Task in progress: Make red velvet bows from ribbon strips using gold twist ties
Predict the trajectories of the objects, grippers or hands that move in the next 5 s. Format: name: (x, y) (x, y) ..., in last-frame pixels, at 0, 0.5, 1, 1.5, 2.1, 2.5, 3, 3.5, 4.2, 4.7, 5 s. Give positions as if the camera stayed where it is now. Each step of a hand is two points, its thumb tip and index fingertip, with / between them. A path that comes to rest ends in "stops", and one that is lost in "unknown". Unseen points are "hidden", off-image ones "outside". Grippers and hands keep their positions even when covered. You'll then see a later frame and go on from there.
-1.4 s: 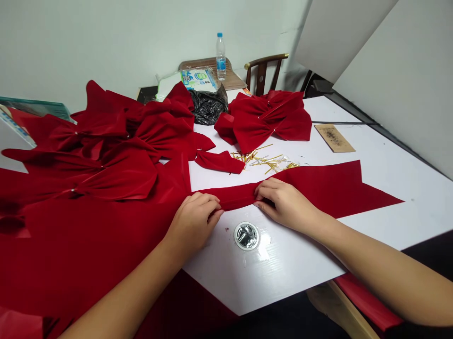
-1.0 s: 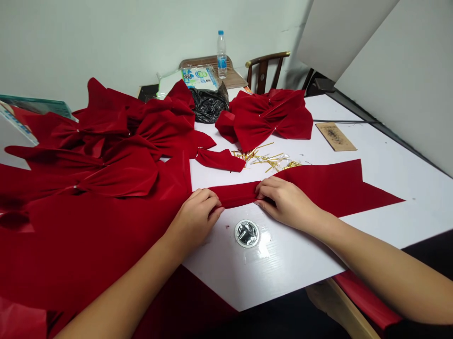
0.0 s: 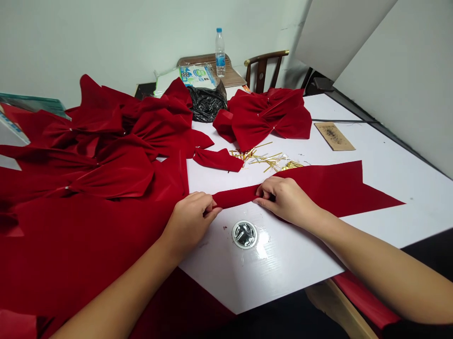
long red velvet ribbon strip with notched ends: (236, 197) (237, 198) (238, 199) (238, 201) (238, 201) (238, 202) (244, 201) (244, 199) (246, 202) (251, 191) (254, 186)
left hand: (218, 207)/(209, 216) (221, 206)/(221, 209) (219, 206)/(217, 210) (218, 207)/(217, 211) (218, 206)/(212, 214) (223, 207)/(227, 194) (235, 203)/(233, 205) (240, 203)/(236, 204) (239, 208)/(235, 212) (195, 142)/(206, 144) (198, 147)/(200, 149)
right hand: (257, 199)/(270, 202) (256, 199)/(257, 201) (256, 199)/(258, 199) (258, 199)/(261, 203) (258, 198)/(264, 199) (255, 199)/(250, 201) (252, 203)/(243, 198) (250, 199)/(247, 202) (249, 203)/(248, 204) (261, 190)/(254, 192) (264, 187)/(256, 187)

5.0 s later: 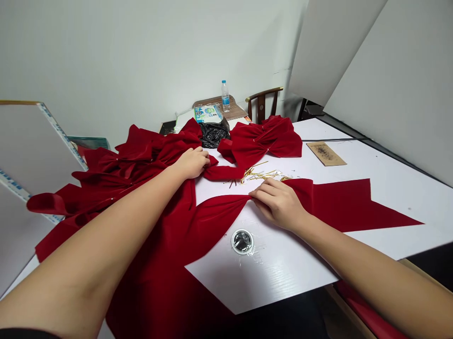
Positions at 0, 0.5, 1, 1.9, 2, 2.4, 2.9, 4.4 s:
long red velvet ribbon strip with notched ends: (248, 198) (244, 203) (226, 191) (234, 194) (234, 194) (234, 193) (235, 193) (236, 189)
small red velvet bow piece: (203, 169) (216, 140) (224, 178) (234, 184) (234, 185) (235, 185) (236, 184) (237, 175)
left hand: (206, 168)/(208, 170) (223, 128)/(220, 130) (221, 183)/(226, 176) (230, 190)/(234, 187) (230, 189)/(233, 187) (230, 190)/(235, 187) (231, 189)/(233, 190) (230, 191)/(227, 199)
right hand: (256, 198)/(251, 198) (252, 202)/(244, 201) (230, 192)/(223, 190) (237, 190)/(237, 191) (236, 191)/(238, 192) (236, 192)/(236, 192) (237, 192)/(238, 192) (238, 185)/(231, 183)

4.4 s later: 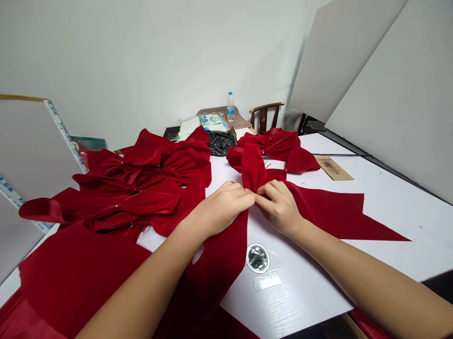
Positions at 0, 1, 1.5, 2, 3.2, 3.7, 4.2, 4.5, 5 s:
long red velvet ribbon strip with notched ends: (253, 201) (277, 158) (354, 20) outside (252, 63) (246, 63) (249, 77) (259, 103) (273, 114)
small red velvet bow piece: (254, 186) (287, 130) hidden hidden hidden hidden outside outside outside
left hand: (248, 203)/(244, 211) (240, 199)/(237, 196) (224, 180)/(220, 162) (224, 178)/(221, 172) (233, 189)/(223, 203) (235, 197)/(237, 200) (235, 194)/(235, 196) (240, 196)/(236, 189) (243, 197)/(238, 191)
right hand: (255, 196)/(247, 193) (290, 139)/(282, 139) unknown

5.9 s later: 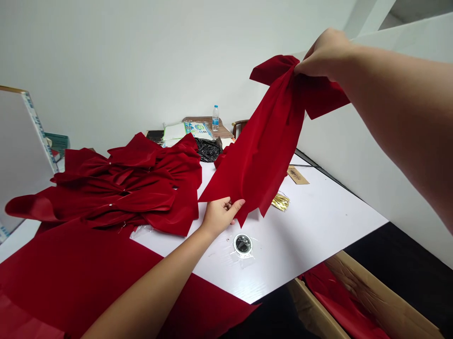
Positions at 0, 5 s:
left hand: (247, 201)/(227, 213) (205, 168)/(208, 171)

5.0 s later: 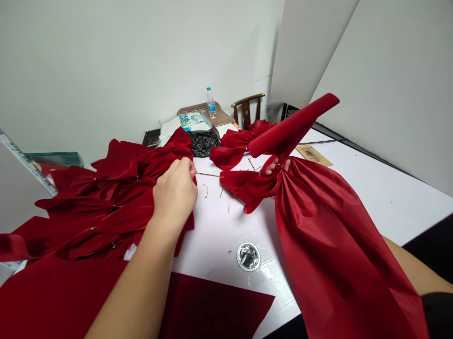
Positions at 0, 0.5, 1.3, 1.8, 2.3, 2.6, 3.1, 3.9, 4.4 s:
long red velvet ribbon strip with notched ends: hidden hidden (328, 264) (327, 265) (323, 266) (320, 266) (320, 271) (316, 271) (314, 266)
small red velvet bow piece: hidden hidden (252, 171) (248, 174) (245, 176) (245, 176) (247, 175) (242, 178) (246, 174)
gold twist tie: (208, 175) (253, 185) (258, 189) (258, 192) (257, 196) (256, 193) (259, 197) (254, 195) (257, 193)
left hand: (188, 173)/(193, 175) (232, 183)/(233, 188) (245, 190)/(245, 193) (252, 192)/(254, 197) (255, 197)/(252, 203) (251, 189)/(248, 195) (250, 190)/(248, 196) stops

